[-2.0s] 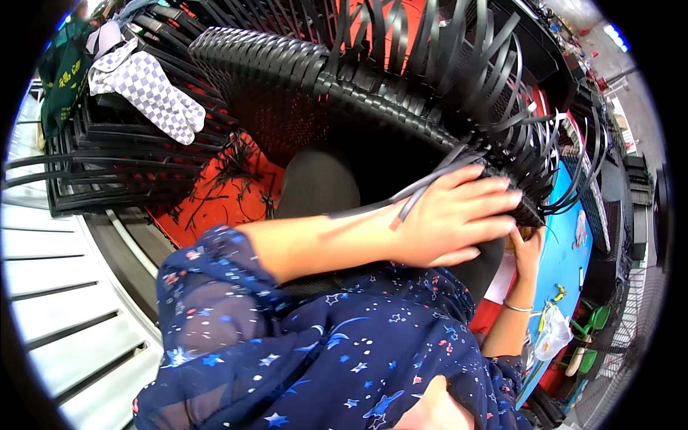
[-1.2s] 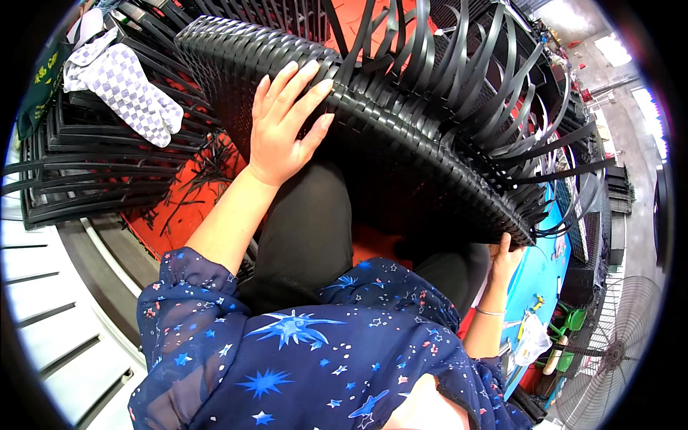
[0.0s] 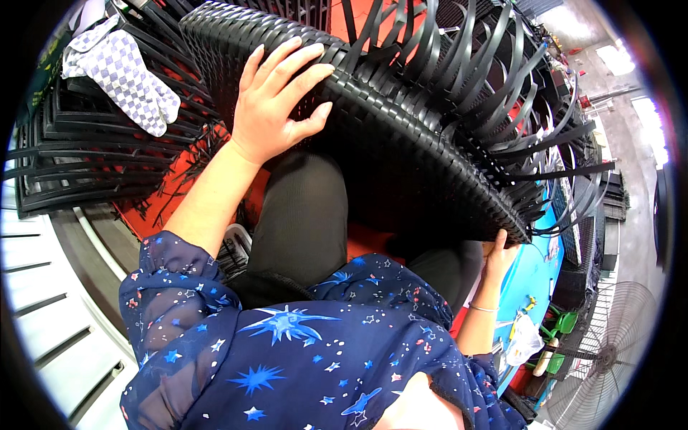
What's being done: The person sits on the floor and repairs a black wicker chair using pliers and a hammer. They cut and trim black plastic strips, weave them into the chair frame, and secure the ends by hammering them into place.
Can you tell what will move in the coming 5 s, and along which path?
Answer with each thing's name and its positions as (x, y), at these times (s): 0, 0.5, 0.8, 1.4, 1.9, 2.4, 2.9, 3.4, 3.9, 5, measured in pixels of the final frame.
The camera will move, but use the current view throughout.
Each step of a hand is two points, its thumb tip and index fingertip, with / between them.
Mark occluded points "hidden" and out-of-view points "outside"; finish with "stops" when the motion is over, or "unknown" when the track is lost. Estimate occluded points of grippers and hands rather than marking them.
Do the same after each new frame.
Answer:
black woven wicker chair panel: (365, 134) (375, 139) (382, 143) (412, 178) (414, 148) (387, 123) (405, 141) (407, 145) (408, 143) (456, 179)
left hand: (322, 102)/(328, 68) (313, 87)/(331, 61) (324, 90)/(336, 51) (339, 67)/(324, 42) (376, 28)/outside (342, 185)/(338, 173) (337, 182)/(340, 175) (338, 181)/(342, 175) (343, 181)/(345, 177) (350, 174)/(349, 170)
right hand: (500, 228)/(511, 221) (495, 226)/(508, 220) (492, 227)/(508, 220) (498, 224)/(513, 211) (511, 170)/(513, 169) (511, 174)/(496, 163) (509, 181)/(491, 179) (509, 180)/(490, 187) (512, 182)/(493, 187) (508, 213)/(498, 205)

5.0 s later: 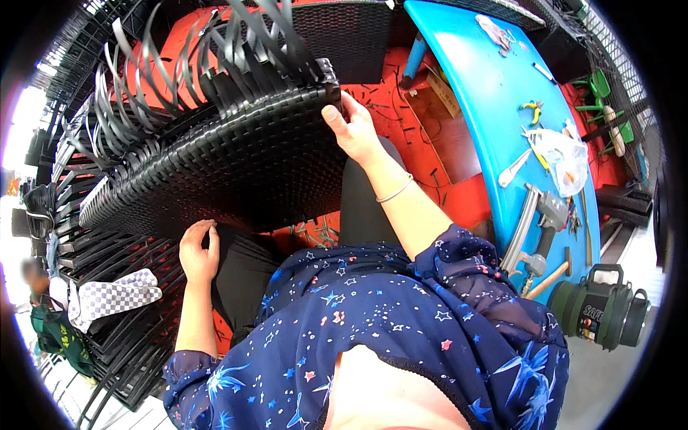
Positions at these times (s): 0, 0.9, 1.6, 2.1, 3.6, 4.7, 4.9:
black woven wicker chair panel: (231, 167) (239, 203) (264, 199) (255, 189) (242, 188) (269, 190) (275, 185)
left hand: (212, 229)/(212, 226) (302, 182)/(296, 157) (292, 157)/(311, 128) (299, 167)/(299, 143) (206, 122)/(200, 97) (265, 143)/(253, 117) (264, 139)/(253, 113)
right hand: (316, 110)/(320, 106) (305, 176)/(320, 152) (302, 173)/(314, 143) (302, 172)/(313, 141) (298, 143)/(319, 96) (332, 140)/(353, 103) (323, 142)/(350, 102)

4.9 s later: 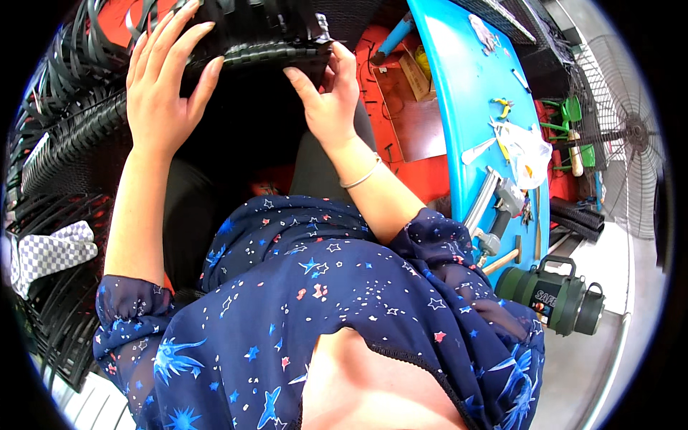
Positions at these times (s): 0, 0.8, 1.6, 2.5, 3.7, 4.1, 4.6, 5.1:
black woven wicker chair panel: (215, 118) (202, 123) (207, 108) (209, 91) (205, 84) stops
flat pointed metal weaving tool: (478, 149) (478, 149) (478, 149) (477, 148) (366, 67) (358, 63) (358, 60) (397, 43)
left hand: (215, 54)/(212, 18) (217, 52)/(204, 10) (248, 12)/outside (253, 3)/outside outside outside outside (246, 0)/outside
right hand: (283, 76)/(326, 38) (318, 36)/(319, 21) (325, 11)/(332, 11) (472, 144)/(477, 156) (363, 78)/(370, 74) (352, 72)/(365, 70) (353, 70)/(362, 63) (336, 58)/(377, 32)

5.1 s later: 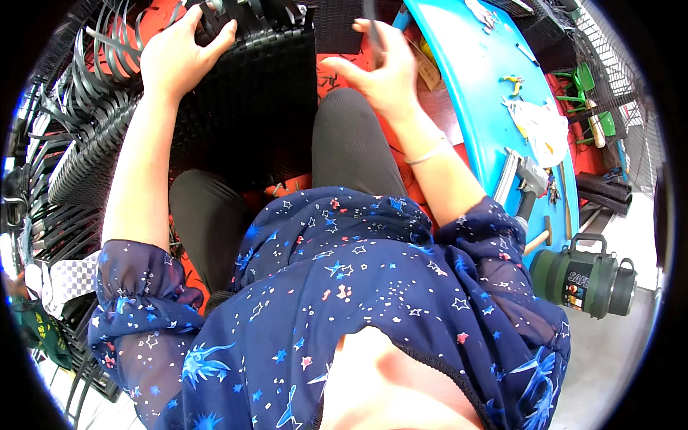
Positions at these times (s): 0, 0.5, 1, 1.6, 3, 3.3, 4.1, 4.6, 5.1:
black woven wicker chair panel: (210, 113) (202, 114) (195, 118) (154, 131) (142, 153) (201, 113) (210, 112) (207, 115) (204, 122)
flat pointed metal weaving tool: (374, 38) (337, 30) (336, 18) (310, 9) outside (390, 23) (501, 89) (518, 105) (518, 105)
left hand: (229, 27)/(210, 7) (234, 30)/(212, 11) (234, 28)/(211, 9) (262, 26)/(228, 17) (294, 22)/(263, 5) (239, 22)/(213, 3) (238, 32)/(213, 6) (241, 34)/(215, 12) (244, 38)/(214, 8)
right hand: (326, 64)/(361, 31) (299, 59)/(319, 35) (297, 51)/(319, 35) (337, 28)/(347, 29) (379, 39)/(383, 32) (362, 31)/(349, 34) (493, 98)/(501, 87) (446, 76)/(457, 59) (313, 45)/(320, 19)

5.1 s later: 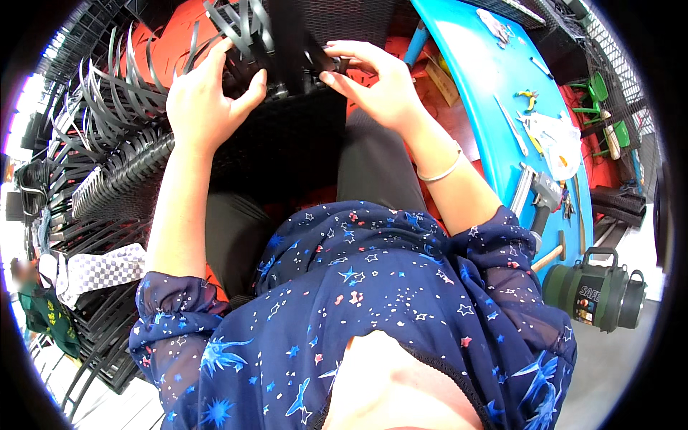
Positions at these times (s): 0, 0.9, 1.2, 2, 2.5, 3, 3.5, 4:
black woven wicker chair panel: (231, 150) (222, 167) (223, 164) (220, 175) (236, 157) (232, 148) (252, 145) (252, 133)
left hand: (263, 74)/(233, 45) (316, 131)/(318, 102) (316, 120)/(310, 83) (307, 122)/(334, 101) (300, 89)/(320, 63) (306, 77)/(320, 53) (302, 74)/(316, 54) (292, 78)/(314, 52)
right hand: (324, 80)/(329, 54) (335, 93)/(344, 69) (334, 90)/(344, 61) (340, 83)/(350, 53) (333, 100)/(345, 60) (336, 96)/(344, 58) (385, 109)/(391, 81) (521, 135)/(526, 137)

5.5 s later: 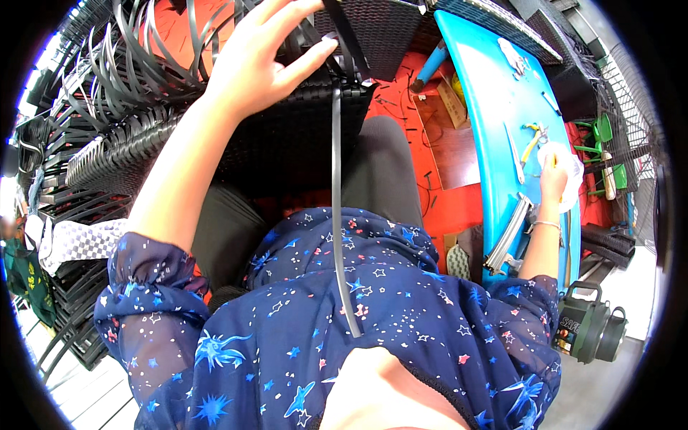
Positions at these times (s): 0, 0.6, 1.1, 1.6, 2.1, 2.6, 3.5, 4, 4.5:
yellow-handled snips: hidden (472, 125) (402, 270) (388, 300) (390, 191) (363, 209) (365, 210) (363, 211) (367, 215)
left hand: (315, 48)/(323, 3) (297, 56)/(312, 22) (315, 239)/(326, 220) (335, 251)/(339, 239) (336, 251)/(340, 240) (336, 249)/(339, 241) (339, 248)/(343, 241) (340, 248)/(343, 240) (295, 195)/(300, 182)
right hand: (550, 150)/(551, 152) (495, 145)/(472, 139) (436, 274)/(388, 276) (406, 333)/(328, 315) (397, 218)/(348, 207) (370, 235)/(330, 227) (374, 239)/(335, 226) (374, 240)/(335, 224) (368, 249)/(333, 237)

